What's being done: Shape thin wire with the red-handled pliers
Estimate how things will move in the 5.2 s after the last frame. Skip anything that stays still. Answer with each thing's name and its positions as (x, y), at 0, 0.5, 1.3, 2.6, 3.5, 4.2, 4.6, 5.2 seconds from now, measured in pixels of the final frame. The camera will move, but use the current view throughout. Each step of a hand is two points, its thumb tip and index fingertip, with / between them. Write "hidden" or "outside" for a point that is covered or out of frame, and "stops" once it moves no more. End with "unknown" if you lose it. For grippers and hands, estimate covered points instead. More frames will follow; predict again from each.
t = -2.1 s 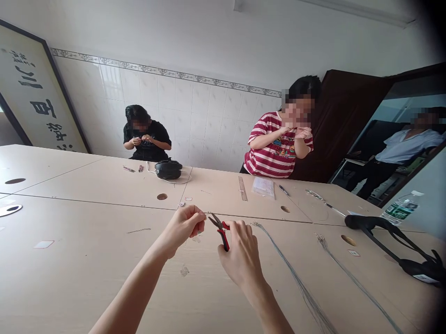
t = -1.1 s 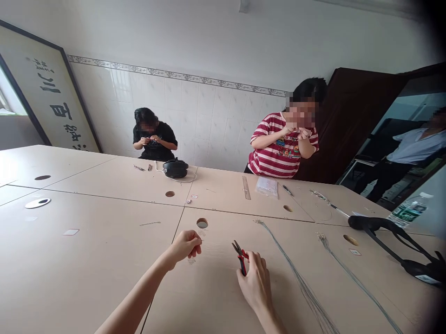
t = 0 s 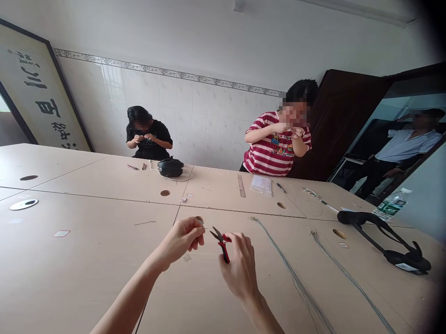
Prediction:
left hand: (205, 229)/(200, 238) (206, 230)/(202, 240) (209, 229)/(205, 241) (202, 238)/(208, 245) (204, 236)/(204, 243) (205, 237)/(205, 244) (204, 235)/(209, 243) (210, 229)/(204, 239)
right hand: (229, 255)/(223, 239) (225, 253)/(219, 239) (220, 253)/(215, 243) (220, 255)/(219, 254) (221, 253)/(222, 251) stops

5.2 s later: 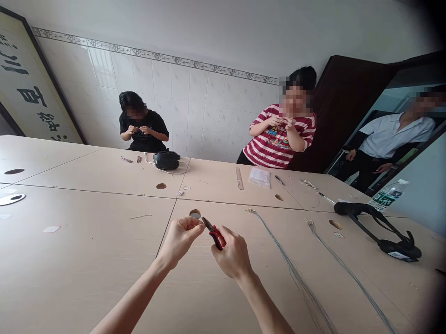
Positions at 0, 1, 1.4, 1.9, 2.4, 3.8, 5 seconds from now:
red-handled pliers: (215, 233) (222, 224) (216, 227) (220, 225) (230, 218) (224, 215) (228, 219)
thin wire strand: (203, 223) (204, 228) (204, 230) (201, 224) (180, 211) (191, 204) (214, 217)
left hand: (206, 223)/(200, 234) (203, 226)/(196, 233) (203, 230)/(196, 236) (189, 209)/(196, 212) (112, 192)/(111, 193) (178, 189)/(182, 200) (214, 208)/(214, 230)
right hand: (218, 244)/(220, 246) (213, 226)/(215, 228) (208, 231)/(209, 232) (214, 226)/(217, 230) (224, 218)/(227, 224) (217, 216)/(220, 222) (223, 219)/(225, 224)

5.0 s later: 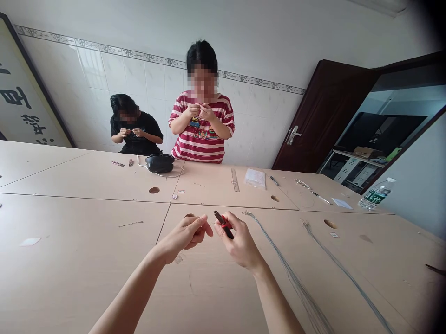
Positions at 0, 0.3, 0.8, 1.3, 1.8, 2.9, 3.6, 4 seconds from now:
red-handled pliers: (224, 225) (222, 226) (226, 222) (216, 230) (216, 229) (218, 230) (218, 222) (216, 224)
thin wire strand: (208, 224) (207, 231) (201, 225) (188, 220) (203, 224) (205, 226) (193, 222) (199, 217)
left hand: (208, 214)/(209, 237) (212, 231)/(206, 247) (198, 226)/(192, 256) (171, 191)/(185, 197) (204, 217)/(202, 234) (209, 226)/(204, 234) (197, 214)/(192, 220) (201, 215)/(195, 222)
right hand: (217, 225)/(220, 230) (216, 226)/(219, 230) (220, 224)/(222, 228) (212, 232)/(213, 234) (212, 231)/(210, 233) (212, 230)/(212, 233) (222, 231)/(216, 223) (220, 233)/(214, 224)

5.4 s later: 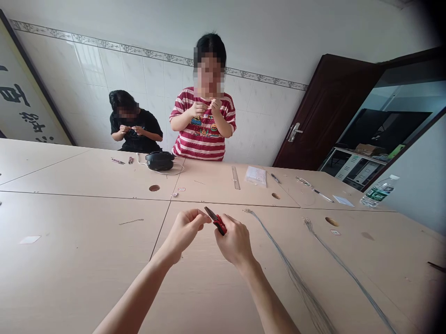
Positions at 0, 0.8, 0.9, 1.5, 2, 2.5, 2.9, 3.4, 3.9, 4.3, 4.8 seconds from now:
right hand: (221, 229)/(219, 231) (222, 225)/(219, 228) (222, 225)/(218, 228) (221, 225)/(219, 229) (221, 224)/(220, 229) (222, 225)/(219, 229) (221, 227)/(217, 229) (220, 226)/(216, 229) (219, 225)/(216, 223) (214, 223)/(214, 220) (214, 221)/(215, 227)

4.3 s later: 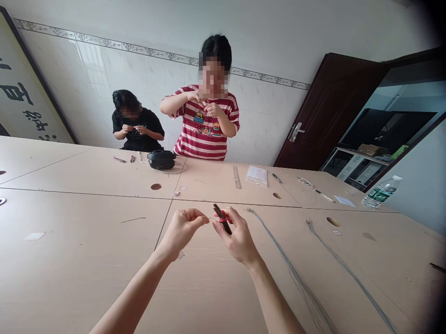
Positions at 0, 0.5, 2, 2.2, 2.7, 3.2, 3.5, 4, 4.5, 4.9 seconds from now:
red-handled pliers: (222, 218) (222, 220) (225, 218) (222, 220) (229, 217) (229, 218) (223, 224) (251, 209) (235, 219) (227, 227)
thin wire strand: (210, 219) (211, 223) (210, 221) (209, 222) (202, 215) (178, 207) (205, 225) (189, 245) (169, 270) (174, 274)
left hand: (207, 219)/(205, 226) (210, 222)/(207, 231) (206, 221)/(206, 229) (207, 222)/(206, 230) (187, 200)/(194, 205) (139, 187)/(132, 188) (180, 192)/(184, 186) (107, 184)/(114, 186) (90, 187)/(121, 189) (214, 224)/(233, 249)
right hand: (216, 221)/(216, 218) (215, 220)/(217, 226) (214, 220)/(216, 225) (212, 222)/(214, 226) (221, 216)/(224, 222) (222, 218)/(225, 224) (218, 224)/(219, 228) (244, 210)/(245, 214) (228, 219)/(231, 225) (220, 228)/(224, 234)

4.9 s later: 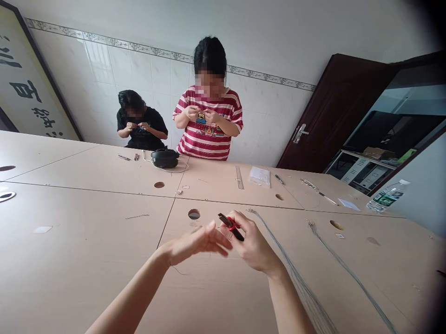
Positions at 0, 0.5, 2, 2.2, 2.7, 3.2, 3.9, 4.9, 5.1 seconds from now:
red-handled pliers: (231, 226) (232, 223) (226, 225) (225, 225) (225, 225) (226, 224) (223, 219) (220, 221) (220, 221)
thin wire strand: (178, 270) (204, 225) (188, 260) (187, 262) (190, 262) (190, 261) (187, 256) (191, 257) (191, 257)
left hand: (218, 223)/(236, 248) (200, 217)/(206, 252) (210, 221)/(210, 232) (212, 225)/(210, 232) (215, 223)/(210, 229) (216, 223)/(210, 230) (206, 212)/(189, 219) (211, 214)/(204, 223) (212, 214)/(204, 223)
right hand: (224, 227)/(227, 233) (226, 224)/(228, 230) (222, 227)/(221, 230) (221, 228)/(219, 230) (220, 226)/(218, 228) (220, 227)/(218, 229) (229, 226)/(221, 218) (223, 227)/(218, 224) (224, 226)/(219, 224)

